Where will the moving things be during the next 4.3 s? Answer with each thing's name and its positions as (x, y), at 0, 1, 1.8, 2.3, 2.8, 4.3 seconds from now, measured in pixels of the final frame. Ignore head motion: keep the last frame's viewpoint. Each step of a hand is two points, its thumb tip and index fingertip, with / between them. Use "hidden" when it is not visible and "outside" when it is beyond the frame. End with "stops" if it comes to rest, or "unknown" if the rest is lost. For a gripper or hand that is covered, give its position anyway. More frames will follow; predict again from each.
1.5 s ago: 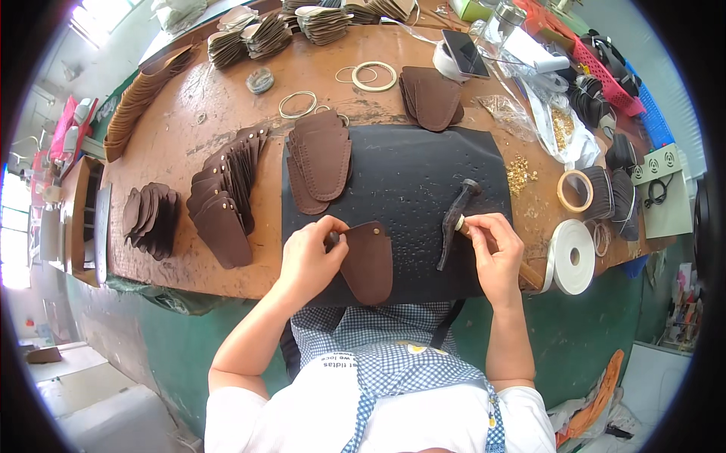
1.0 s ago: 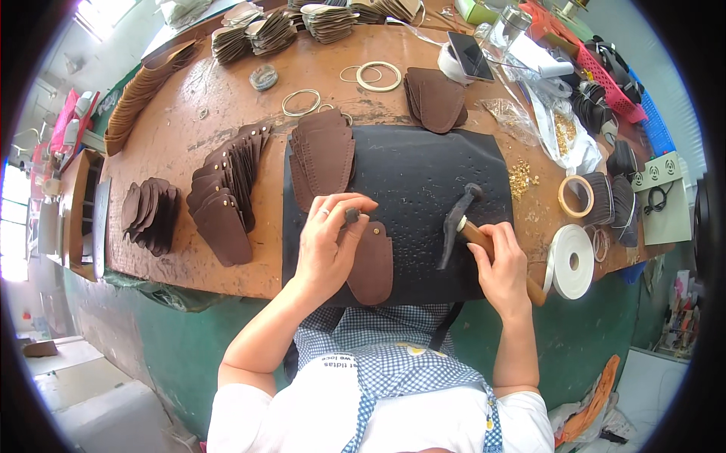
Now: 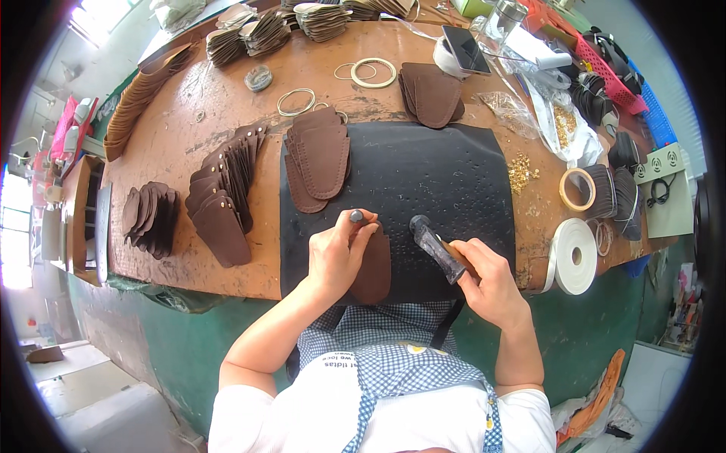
hammer with wooden handle: (450, 254) (445, 250) (468, 223) (476, 227) stops
metal rivet punch: (357, 219) (368, 223) (343, 230) hidden hidden (344, 234)
brown leather piece: (372, 266) (374, 271) (366, 266) (218, 232) (205, 236) (205, 236)
brown leather piece: (321, 155) (321, 155) (321, 155) (321, 155) (319, 157) (373, 270)
left hand: (367, 225)/(363, 216) (379, 232)/(373, 226) (359, 239)/(351, 230) (191, 209)/(184, 199) (317, 146)/(306, 127) (375, 240)/(378, 232)
right hand: (460, 267)/(452, 246) (452, 275)/(451, 222) (463, 232)/(464, 219) (520, 194)/(523, 190) (522, 193)/(526, 193) (393, 241)/(391, 234)

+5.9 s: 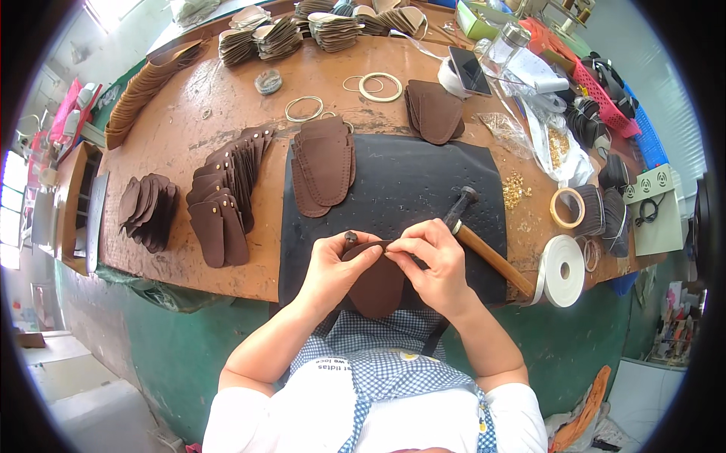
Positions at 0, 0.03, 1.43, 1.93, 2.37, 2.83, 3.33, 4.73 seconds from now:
metal rivet punch: (349, 239) (350, 239) (346, 242) (351, 240) (349, 239) (350, 240) (352, 239) (342, 254)
left hand: (380, 249)/(378, 243) (380, 250)/(379, 243) (376, 254)/(373, 251) (378, 251)/(375, 253) (378, 249)/(374, 250) (376, 254)/(377, 248) (380, 257)/(376, 248) (365, 265)/(361, 260)
right hand: (394, 254)/(396, 241) (394, 254)/(395, 244) (388, 261)/(392, 236) (386, 263)/(396, 227) (388, 259)/(395, 232) (393, 258)/(393, 251) (391, 258)/(387, 251) (381, 267)/(391, 243)

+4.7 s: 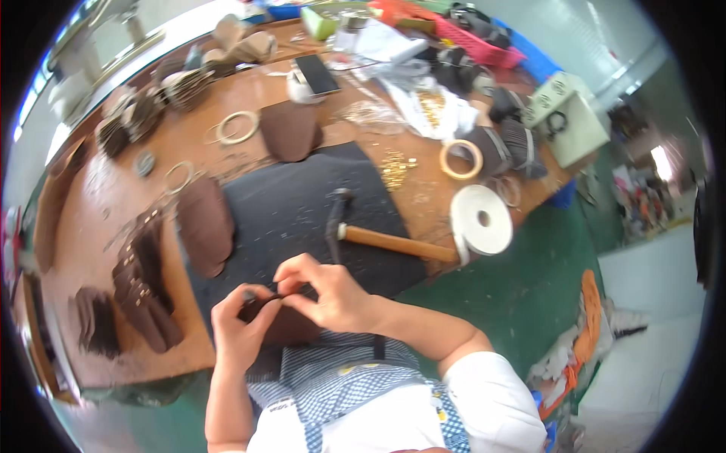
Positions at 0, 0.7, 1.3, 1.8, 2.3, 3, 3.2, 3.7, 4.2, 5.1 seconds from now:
metal rivet punch: (248, 300) hidden hidden hidden hidden (293, 332) (278, 330) (246, 292) (230, 274) (240, 260)
brown leather piece: (288, 323) (252, 277) (258, 274) (260, 274) (261, 274) (263, 273) (257, 277) (272, 304) (268, 297) (274, 299)
left hand: (273, 302)/(267, 299) (279, 311)/(284, 293) (284, 323)/(285, 293) (289, 322)/(288, 298) (288, 325)/(288, 300) (275, 324)/(273, 302) (269, 324)/(265, 304) (243, 284)/(241, 276) (231, 270)/(227, 262) (255, 262)/(252, 256)
right hand: (287, 299)/(283, 274) (376, 145)/(380, 143) (306, 248)/(301, 244) (295, 287)/(290, 286) (295, 286)/(292, 281) (311, 277)/(301, 273) (326, 273)/(316, 266) (321, 272)/(313, 260) (299, 280)/(288, 272) (374, 244)/(370, 227)

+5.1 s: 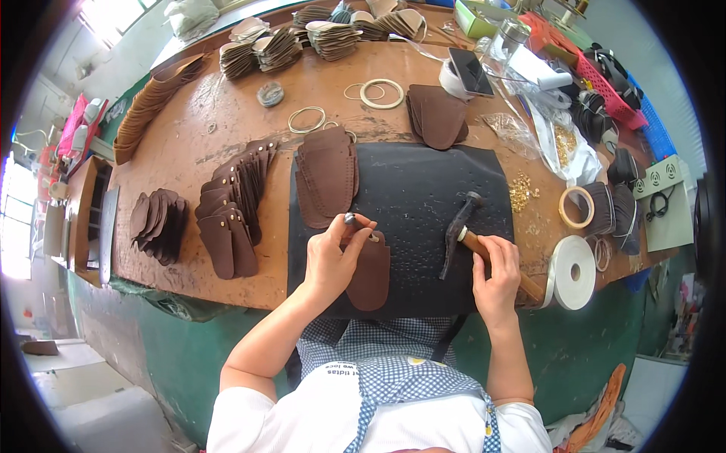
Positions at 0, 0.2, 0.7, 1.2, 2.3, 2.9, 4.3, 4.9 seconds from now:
metal rivet punch: (349, 222) (354, 224) (376, 236) (382, 232) hidden (180, 218) (305, 213) (352, 236)
brown leather piece: (369, 272) (369, 272) (374, 276) (378, 275) (364, 269) (220, 234) (218, 243) (218, 243)
brown leather piece: hidden hidden hidden hidden hidden hidden (354, 238) (383, 262)
stack of brown leather pieces: (437, 116) (437, 116) (437, 116) (437, 116) (437, 116) (432, 112) (330, 172) (330, 172)
left hand: (365, 230)/(363, 224) (366, 231)/(364, 226) (379, 239)/(374, 232) (384, 240)/(377, 232) (349, 241)/(338, 229) (196, 220)/(182, 212) (343, 227)/(342, 200) (374, 237)/(369, 230)
right hand: (479, 255)/(483, 239) (480, 257)/(483, 239) (482, 254)/(487, 242) (464, 267)/(462, 236) (488, 203)/(491, 194) (425, 108)/(430, 103) (517, 218)/(519, 213) (516, 212)/(514, 212)

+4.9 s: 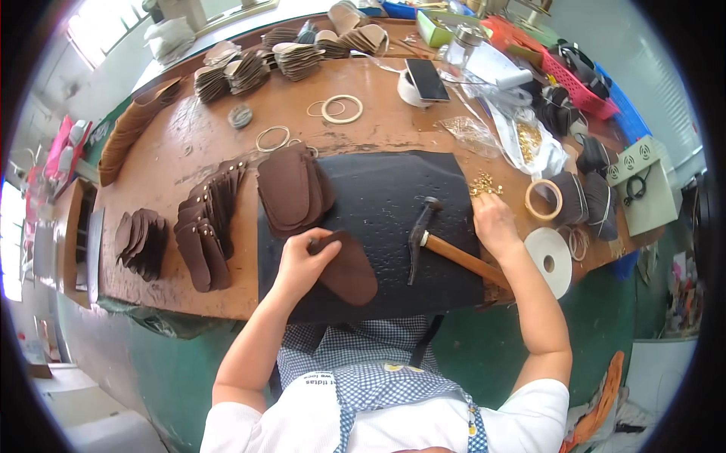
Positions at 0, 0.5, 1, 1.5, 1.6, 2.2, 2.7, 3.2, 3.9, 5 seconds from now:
metal rivet punch: (314, 246) (292, 245) (315, 266) (323, 284) (328, 290) (320, 279) stops
brown leather piece: (346, 268) (325, 267) (344, 291) (345, 305) stops
left hand: (335, 245)/(331, 239) (319, 245)/(317, 238) (341, 267)/(342, 258) (342, 280)/(345, 269) (347, 288)/(349, 277) (347, 283)/(348, 280) (348, 287)/(344, 282) (347, 281)/(343, 284) (351, 282)/(346, 286) (345, 283)/(341, 282)
right hand: (478, 210)/(476, 209) (484, 210)/(481, 203) (362, 267)/(358, 263) (355, 273)/(357, 263) (358, 286)/(360, 275) (358, 288)/(357, 275) (359, 287)/(357, 273) (356, 288)/(356, 271) (352, 292)/(355, 263) (354, 285)/(358, 257)

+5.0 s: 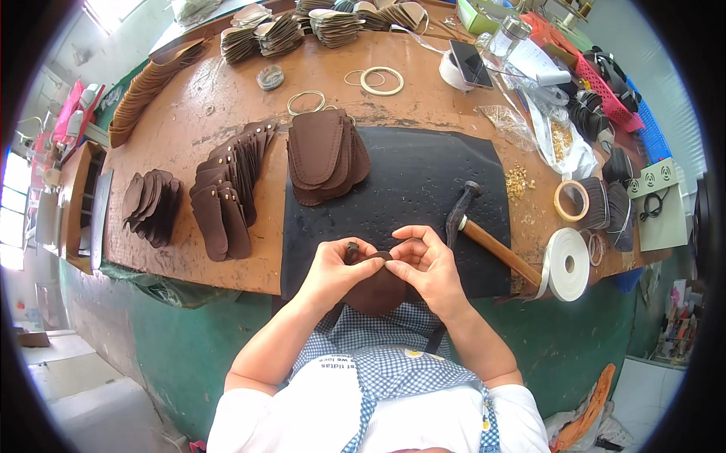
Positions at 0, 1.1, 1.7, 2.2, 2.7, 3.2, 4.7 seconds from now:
metal rivet punch: (352, 250) (353, 249) (329, 231) hidden hidden hidden hidden
brown leather piece: (374, 288) (382, 288) (369, 215) (357, 227) stops
left hand: (379, 261)/(374, 259) (382, 255)/(378, 256) (351, 208)/(352, 205) (355, 280)/(378, 260) (356, 289)/(379, 258) (362, 289)/(383, 258) (366, 285)/(379, 263)
right hand: (389, 264)/(395, 235) (388, 262)/(395, 231) (484, 186)/(484, 186) (500, 150)/(503, 149) (408, 235)/(406, 231) (396, 247)/(394, 245) (389, 255)/(391, 250)

